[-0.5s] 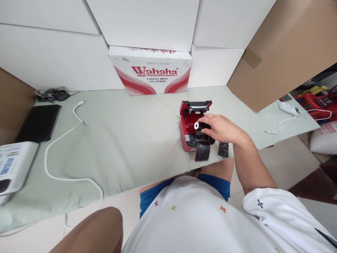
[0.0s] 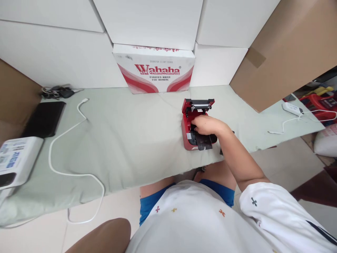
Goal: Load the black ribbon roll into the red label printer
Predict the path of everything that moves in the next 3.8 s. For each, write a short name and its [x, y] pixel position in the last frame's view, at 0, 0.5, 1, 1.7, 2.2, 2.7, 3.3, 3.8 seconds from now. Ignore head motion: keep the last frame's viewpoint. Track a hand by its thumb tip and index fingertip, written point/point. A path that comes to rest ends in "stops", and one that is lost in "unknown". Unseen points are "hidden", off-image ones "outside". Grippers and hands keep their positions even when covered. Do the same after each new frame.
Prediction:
black ribbon roll: [202, 135] [205, 137] [201, 139] [201, 138] [201, 138] [201, 138] [201, 133] [229, 126]
right hand: [198, 130]/[196, 132] [207, 101]/[204, 96] [213, 120]/[203, 119] [211, 129]/[202, 127] [209, 148]/[203, 143] [209, 149]/[202, 143] [198, 128]/[194, 126] [229, 127]/[226, 121]

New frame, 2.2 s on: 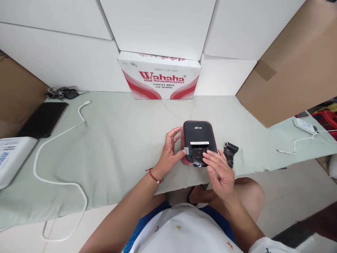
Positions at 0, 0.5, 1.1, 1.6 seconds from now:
black ribbon roll: [199, 156] [199, 156] [201, 147] [233, 145]
right hand: [208, 166]/[201, 161] [208, 167]/[201, 161] [198, 140]/[195, 138] [232, 146]/[229, 137]

